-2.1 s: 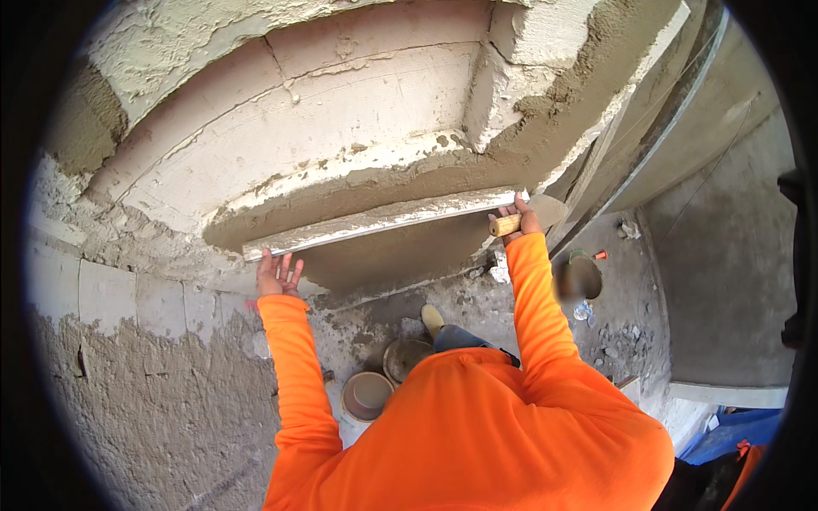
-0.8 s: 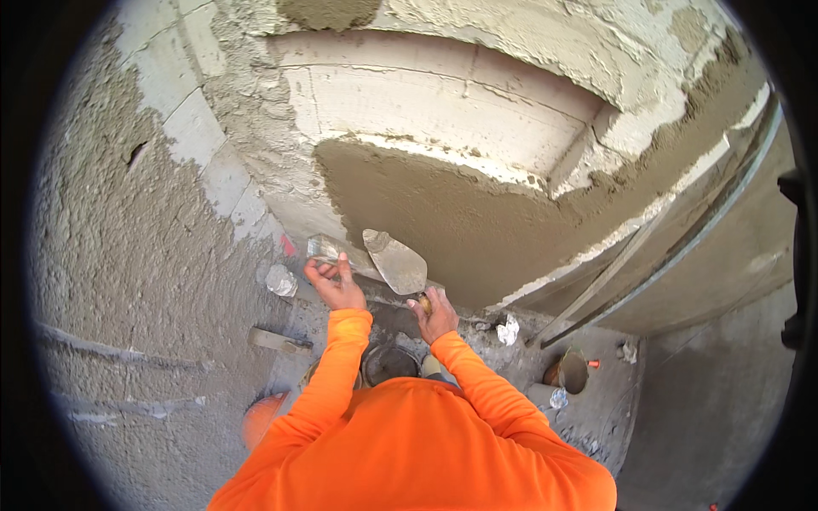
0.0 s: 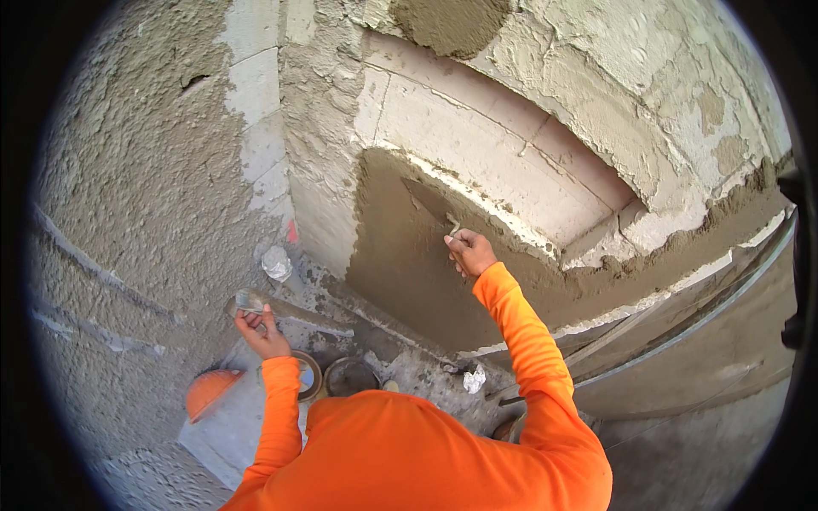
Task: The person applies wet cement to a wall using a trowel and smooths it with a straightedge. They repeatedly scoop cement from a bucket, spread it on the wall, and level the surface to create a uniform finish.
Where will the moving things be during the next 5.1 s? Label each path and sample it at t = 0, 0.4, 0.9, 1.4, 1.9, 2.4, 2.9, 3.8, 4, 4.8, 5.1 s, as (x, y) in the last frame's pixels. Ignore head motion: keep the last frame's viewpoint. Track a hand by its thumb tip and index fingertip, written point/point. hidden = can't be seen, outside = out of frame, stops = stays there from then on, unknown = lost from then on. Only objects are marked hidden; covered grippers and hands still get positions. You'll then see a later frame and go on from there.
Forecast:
metal straightedge: (284, 313) (279, 313) (271, 321) (268, 315) (267, 315) (266, 325) (271, 337) (259, 331) (254, 319) (261, 327) (264, 325)
wooden-handled trowel: (436, 207) (450, 215) (459, 233) (449, 230) (437, 221) (415, 330) (365, 391) (366, 360) (391, 331) (462, 242) (475, 244)
left hand: (265, 308)/(247, 306) (255, 314)/(239, 314) (246, 320)/(229, 319) (246, 314)/(226, 312) (246, 312)/(225, 310) (231, 332)/(215, 333) (227, 342)/(220, 345) (210, 342)/(202, 348) (211, 334)/(199, 336) (225, 326)/(207, 323) (226, 324)/(209, 319)
right hand: (448, 239)/(452, 249) (458, 255)/(458, 263) (462, 272)/(461, 279) (453, 267)/(454, 277) (437, 258)/(443, 262) (423, 358)/(430, 358) (379, 408)/(382, 410) (385, 374)/(395, 374) (421, 350)/(428, 357) (460, 282)/(477, 280) (473, 286)/(491, 285)

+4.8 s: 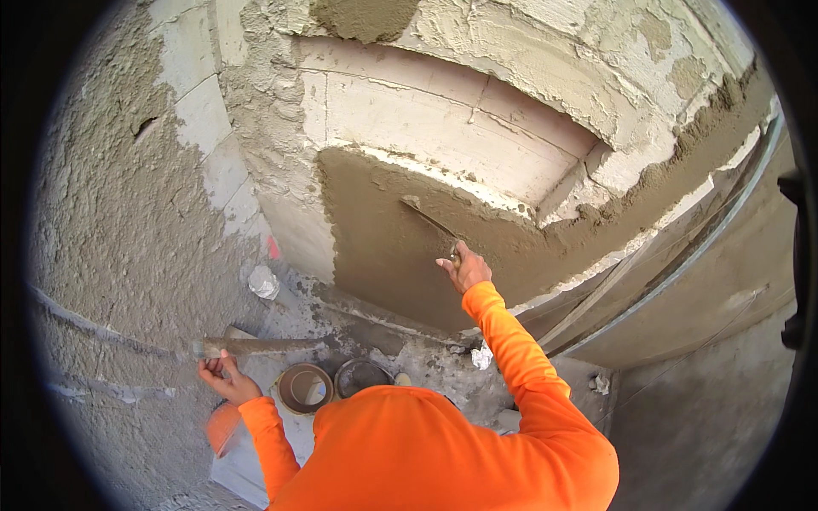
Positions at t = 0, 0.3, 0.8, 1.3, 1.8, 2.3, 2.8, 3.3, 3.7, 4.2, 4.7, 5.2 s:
metal straightedge: (256, 346) (258, 344) (266, 341) (277, 332) (281, 318) (331, 292) (421, 269) (436, 262) (440, 250) (442, 235) (450, 229) (485, 226)
wooden-handled trowel: (433, 221) (447, 221) (486, 246) (507, 229) (484, 239) (542, 308) (538, 327) (539, 318) (550, 309) (562, 298) (575, 296) (604, 302)
left hand: (221, 353)/(205, 354) (221, 351)/(206, 350) (223, 345)/(206, 345) (233, 332)/(214, 331) (226, 313)/(209, 313) (230, 262)/(227, 264) (332, 232)/(328, 239) (354, 226)/(350, 232) (356, 211)/(349, 219) (348, 193)/(343, 202) (356, 183)/(346, 194) (399, 179)/(389, 191)
right hand: (440, 261)/(457, 256) (454, 262)/(471, 258) (487, 282)/(504, 281) (523, 263)/(533, 267) (496, 276)/(506, 278) (511, 319)/(510, 333) (520, 309)/(515, 314) (529, 298)/(523, 298) (539, 290)/(532, 289) (551, 277)/(544, 276) (563, 274)/(554, 275) (599, 285)/(591, 283)

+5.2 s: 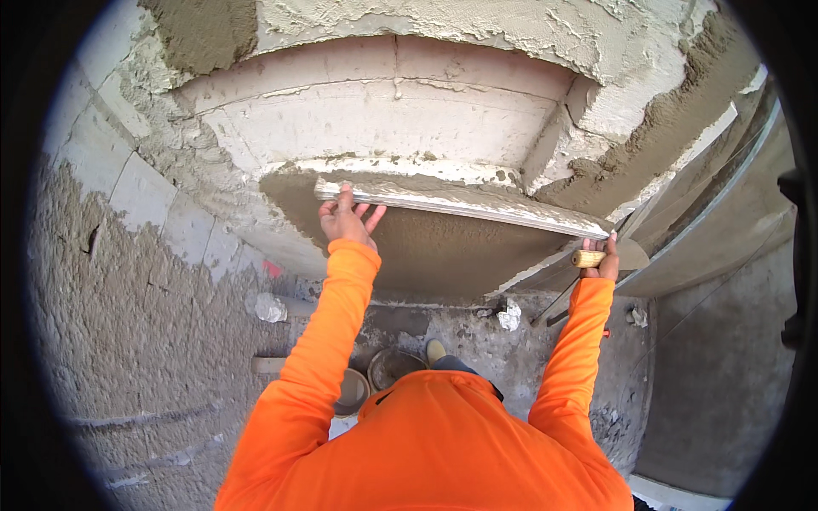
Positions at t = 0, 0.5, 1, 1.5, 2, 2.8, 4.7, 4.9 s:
metal straightedge: (465, 204) (377, 285) (343, 297) (362, 274) (421, 288) (330, 374) (414, 199) (413, 196)
wooden-handled trowel: (624, 255) (552, 297) (464, 309) (418, 293) (465, 293) (533, 282) (553, 321) (551, 319)
left hand: (345, 186)/(342, 199) (283, 288)/(276, 297) (264, 287)/(254, 292) (382, 286)/(360, 284) (427, 301)/(410, 294) (344, 370)/(328, 374) (284, 193)/(291, 197) (284, 191)/(289, 194)
right hand: (615, 236)/(606, 234) (524, 322)/(524, 327) (458, 345)/(472, 339) (421, 338)/(439, 327) (470, 342)/(487, 331) (547, 314)/(556, 305) (538, 360)/(551, 357) (536, 358)/(549, 356)

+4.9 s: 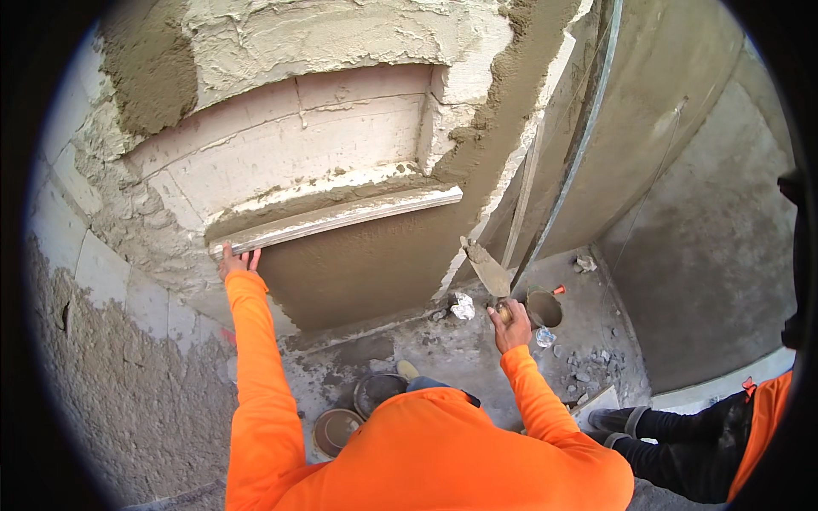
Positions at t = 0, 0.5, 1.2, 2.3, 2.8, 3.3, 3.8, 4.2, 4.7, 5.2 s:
metal straightedge: (336, 217) (340, 258) (331, 220) (335, 213) (340, 212) (356, 215) (353, 211) (345, 211) (343, 213) (358, 208)
wooden-handled trowel: (489, 272) (479, 256) (453, 262) (439, 215) (397, 191) (410, 191) (416, 185) (424, 181) (412, 179) (413, 185)
left hand: (226, 243)/(230, 247) (230, 272)/(233, 281) (221, 248)/(225, 257) (224, 237)/(231, 244) (223, 236)/(231, 245) (238, 237)/(244, 247) (233, 236)/(239, 243) (233, 235)/(239, 241) (233, 236)/(239, 244) (293, 218)/(295, 228)
right hand: (492, 310)/(504, 305) (493, 290)/(500, 278) (455, 302)/(467, 293) (439, 255)/(454, 250) (407, 216)/(424, 210) (417, 215)/(432, 208) (426, 210)/(435, 198) (422, 202)/(432, 194) (412, 203)/(425, 194) (415, 207)/(431, 198)

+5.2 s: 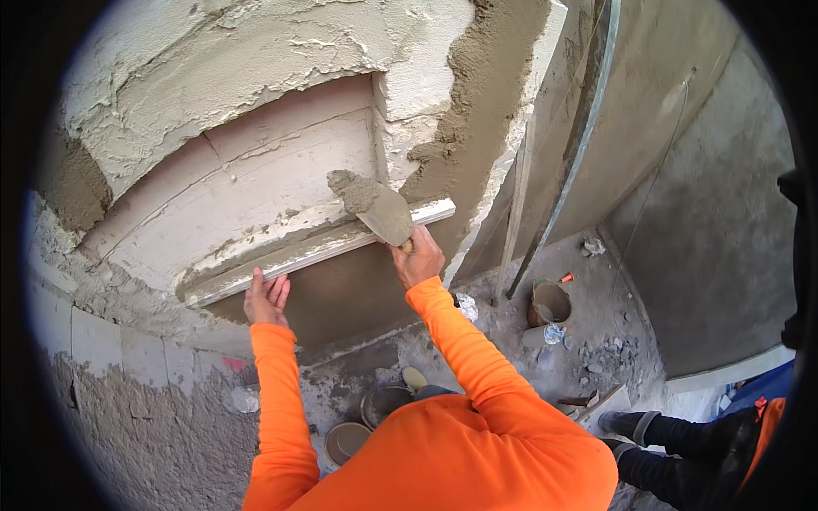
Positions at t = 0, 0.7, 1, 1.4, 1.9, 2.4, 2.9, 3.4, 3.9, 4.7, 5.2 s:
metal straightedge: (322, 247) (320, 250) (311, 252) (305, 252) (299, 249) (303, 251) stops
wooden-handled trowel: (381, 212) (401, 205) (395, 195) (412, 208) (410, 229) (388, 209) (401, 205) (410, 222) (418, 224) (391, 212) (392, 222)
left hand: (256, 267)/(262, 274) (264, 269)/(269, 279) (268, 265)/(274, 278) (271, 261)/(276, 274) (270, 258)/(275, 272) stops
right hand: (386, 239)/(403, 224) (395, 234)/(406, 219) (398, 233)/(413, 220) (417, 252)/(438, 239) (418, 274)/(445, 266) (417, 245)/(452, 236) (423, 264)/(454, 235) (416, 275)/(459, 266) (419, 283)/(448, 271) (389, 252)/(422, 268) (390, 274)/(423, 271)

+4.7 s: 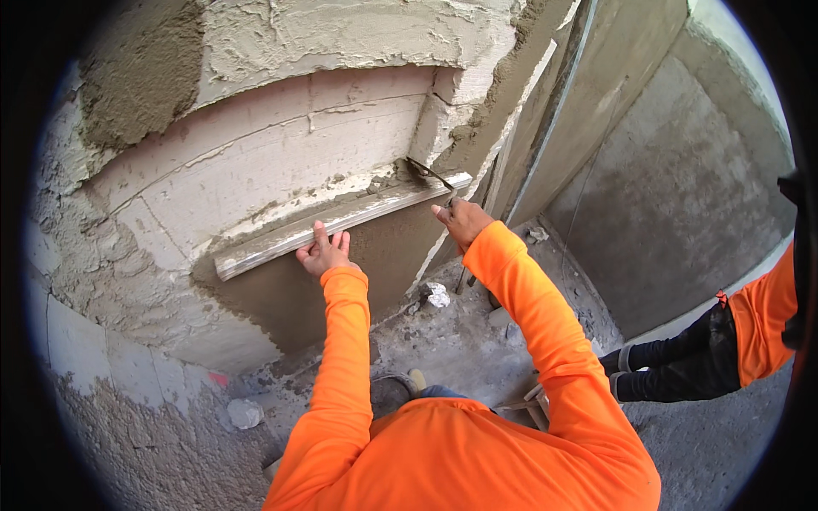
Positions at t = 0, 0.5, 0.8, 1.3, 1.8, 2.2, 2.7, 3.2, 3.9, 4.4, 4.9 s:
wooden-handled trowel: (433, 176) (436, 183) (409, 196) (385, 226) (431, 201) (421, 206) (467, 221) (470, 221) (425, 206) (444, 207) (380, 201)
right hand: (436, 207)/(456, 222) (441, 223)/(458, 224) (425, 237)/(442, 233) (405, 270)/(418, 264) (438, 244)/(450, 245) (437, 254)/(450, 244) (455, 240)/(449, 249) (456, 243)/(450, 252) (449, 253)/(458, 240) (457, 249)/(466, 246) (419, 235)/(427, 239)

